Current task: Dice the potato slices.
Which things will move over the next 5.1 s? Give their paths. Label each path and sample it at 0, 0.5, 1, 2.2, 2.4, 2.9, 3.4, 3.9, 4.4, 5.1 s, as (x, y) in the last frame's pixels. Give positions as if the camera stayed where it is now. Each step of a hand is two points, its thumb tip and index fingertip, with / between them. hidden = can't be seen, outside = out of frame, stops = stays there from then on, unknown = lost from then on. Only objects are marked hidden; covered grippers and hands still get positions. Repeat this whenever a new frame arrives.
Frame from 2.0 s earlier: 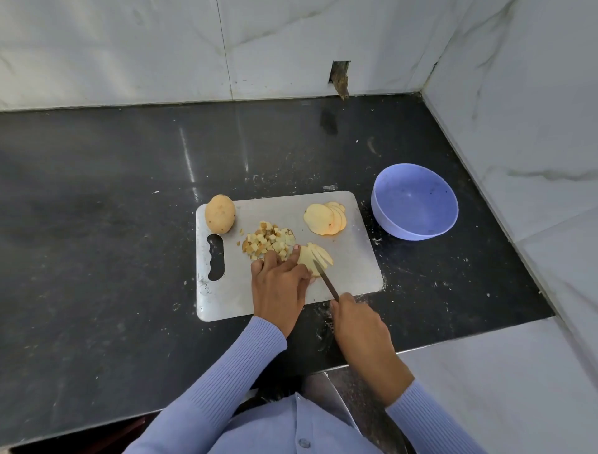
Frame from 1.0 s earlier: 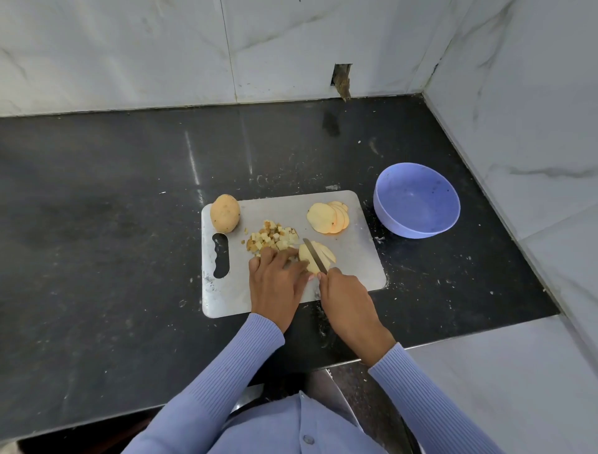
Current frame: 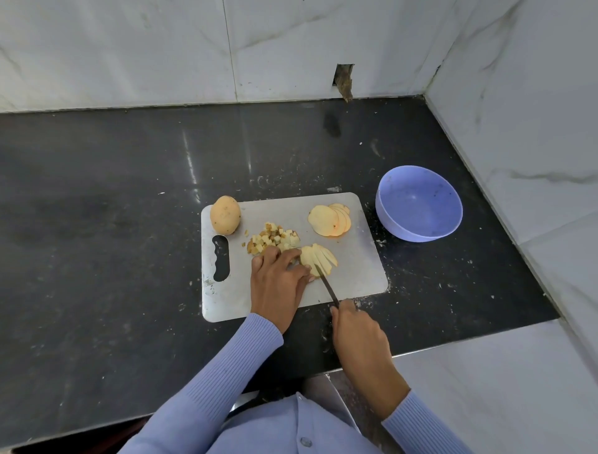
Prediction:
yellow-handled knife: (332, 293) (338, 285) (320, 269) (333, 282) (321, 272) (316, 272) (317, 271) (315, 270) (321, 276) (324, 280)
left hand: (307, 274)/(304, 270) (307, 274)/(305, 270) (307, 267)/(304, 268) (305, 270)/(303, 267) (300, 269)/(299, 267) (299, 268)/(298, 263) (300, 267)/(298, 264) (298, 266)/(298, 263) (302, 267)/(303, 266) (315, 263)/(310, 261)
right hand: (333, 300)/(338, 308) (337, 296)/(343, 308) (319, 275)/(326, 289) (333, 291)/(339, 302) (321, 279)/(329, 295) (316, 279)/(322, 289) (316, 279)/(321, 287) (317, 280)/(321, 286) (323, 285)/(328, 291) (327, 290)/(333, 293)

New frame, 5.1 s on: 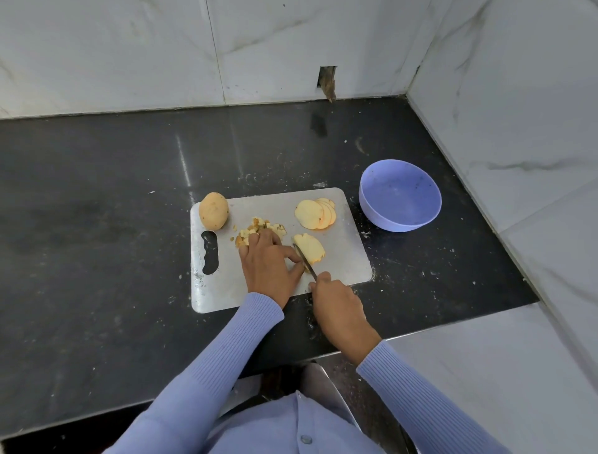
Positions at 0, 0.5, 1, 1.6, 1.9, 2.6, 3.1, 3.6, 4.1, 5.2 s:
yellow-handled knife: (310, 271) (330, 297) (345, 270) (312, 229) (343, 228) (323, 224) (331, 246) (323, 255) (334, 277) (320, 256)
left hand: (301, 254)/(296, 253) (304, 258)/(298, 256) (300, 259)/(297, 255) (283, 263)/(293, 246) (282, 262)/(280, 258) (304, 270)/(300, 244) (310, 270)/(306, 253) (310, 272)/(306, 254) (310, 275)/(307, 260) (302, 267)/(298, 257)
right hand: (313, 279)/(319, 283) (336, 309)/(342, 314) (331, 283)/(352, 294) (308, 263)/(315, 244) (329, 267)/(337, 248) (324, 245)/(319, 235) (328, 255)/(334, 265) (324, 264)/(329, 273) (334, 289)/(340, 293) (320, 261)/(327, 274)

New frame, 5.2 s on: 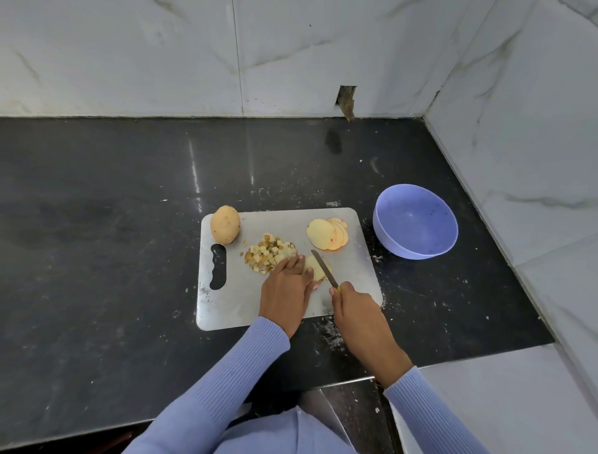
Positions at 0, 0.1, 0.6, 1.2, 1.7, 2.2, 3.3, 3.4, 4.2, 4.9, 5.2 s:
yellow-handled knife: (331, 279) (327, 278) (337, 302) (329, 284) (324, 279) (322, 281) (315, 278) (318, 284) (321, 283) (313, 288) (327, 311)
left hand: (310, 288)/(306, 277) (312, 291)/(308, 279) (312, 291)/(309, 279) (306, 285)/(301, 275) (307, 284)/(305, 280) (306, 284)/(305, 279) (303, 282)/(300, 280) stops
right hand: (330, 285)/(336, 298) (327, 285)/(333, 297) (340, 313)/(344, 317) (329, 294)/(337, 306) (324, 290)/(330, 300) (320, 291)/(327, 298) (315, 285)/(322, 294) (318, 293)/(324, 300) (322, 289)/(327, 305) (319, 307)/(321, 307) (332, 320)/(335, 326)

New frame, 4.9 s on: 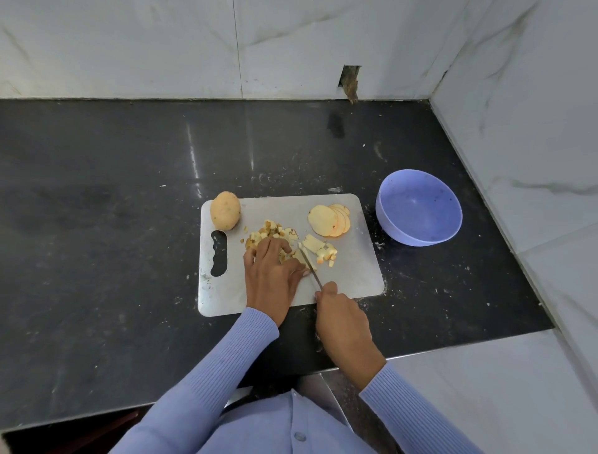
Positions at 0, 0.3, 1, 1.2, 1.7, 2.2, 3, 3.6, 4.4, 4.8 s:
yellow-handled knife: (315, 275) (329, 298) (329, 291) (330, 280) (312, 274) (310, 274) (315, 279) (346, 292) (307, 224) (341, 230)
potato slices in strips: (315, 252) (314, 254) (315, 251) (315, 250) (313, 249) (313, 248) (314, 250) (316, 251) (298, 249) (304, 251)
left hand: (302, 269)/(298, 267) (302, 269)/(298, 269) (305, 271)/(299, 269) (299, 272)/(297, 264) (298, 273)/(294, 268) (297, 271)/(296, 268) (298, 271)/(295, 271) (294, 270)/(293, 266) (294, 282)/(291, 251) (295, 262)/(295, 243)
right hand: (320, 294)/(323, 294) (333, 307)/(336, 312) (331, 301)/(336, 309) (330, 290)/(335, 301) (313, 285)/(319, 293) (310, 291)/(315, 291) (318, 291)/(323, 292) (348, 301)/(360, 311) (308, 259)/(314, 247) (333, 273)/(340, 253)

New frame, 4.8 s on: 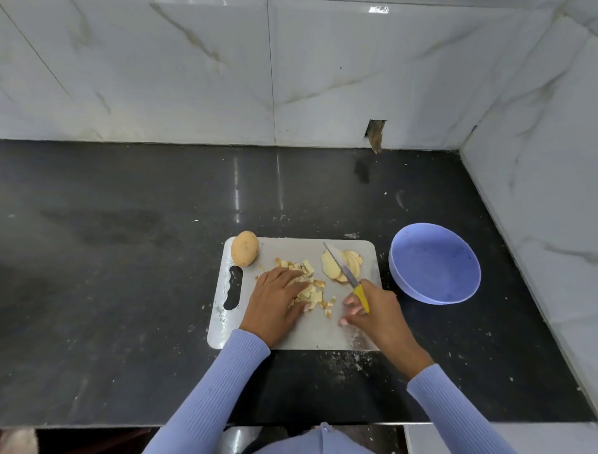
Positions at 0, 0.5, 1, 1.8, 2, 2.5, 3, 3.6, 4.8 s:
yellow-handled knife: (350, 278) (324, 250) (344, 247) (381, 272) (382, 275) (389, 298) (370, 316) (365, 326) (363, 326)
round potato slices: (334, 264) (334, 264) (334, 264) (337, 266) (337, 268) (346, 321) (346, 312) stops
left hand: (303, 305)/(305, 286) (291, 292)/(297, 278) (293, 285)/(297, 274) (345, 283)/(341, 250) (343, 283)/(340, 249) (351, 334)/(354, 302) (346, 327)/(338, 320) (347, 322)/(337, 320) (346, 324)/(335, 324)
right hand: (339, 320)/(347, 301) (322, 266)/(322, 266) (334, 268)/(332, 267) (367, 294)/(372, 296) (368, 299)/(370, 298) (372, 321)/(378, 321) (372, 330)/(373, 341) (366, 340)/(370, 349) (363, 336)/(366, 343)

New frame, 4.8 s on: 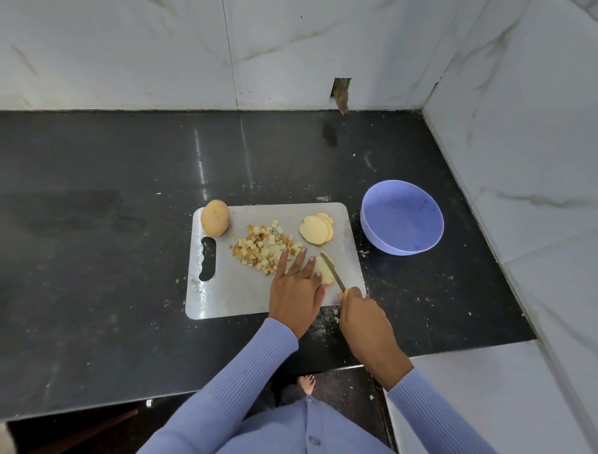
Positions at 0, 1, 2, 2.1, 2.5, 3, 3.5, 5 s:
yellow-handled knife: (339, 282) (340, 286) (349, 298) (344, 291) (329, 281) (346, 315) (348, 308) (337, 300)
left hand: (323, 282)/(313, 284) (323, 283)/(311, 285) (321, 281)/(311, 287) (321, 282)/(311, 287) (319, 282)/(311, 284) (318, 287)/(312, 287) (314, 285)/(309, 287) (310, 287)/(307, 283)
right hand: (340, 291)/(344, 298) (340, 294)/(343, 301) (350, 310)/(354, 318) (346, 303)/(349, 310) (332, 292)/(336, 297) (345, 326)/(349, 331) (350, 321)/(354, 329) (338, 309)/(343, 318)

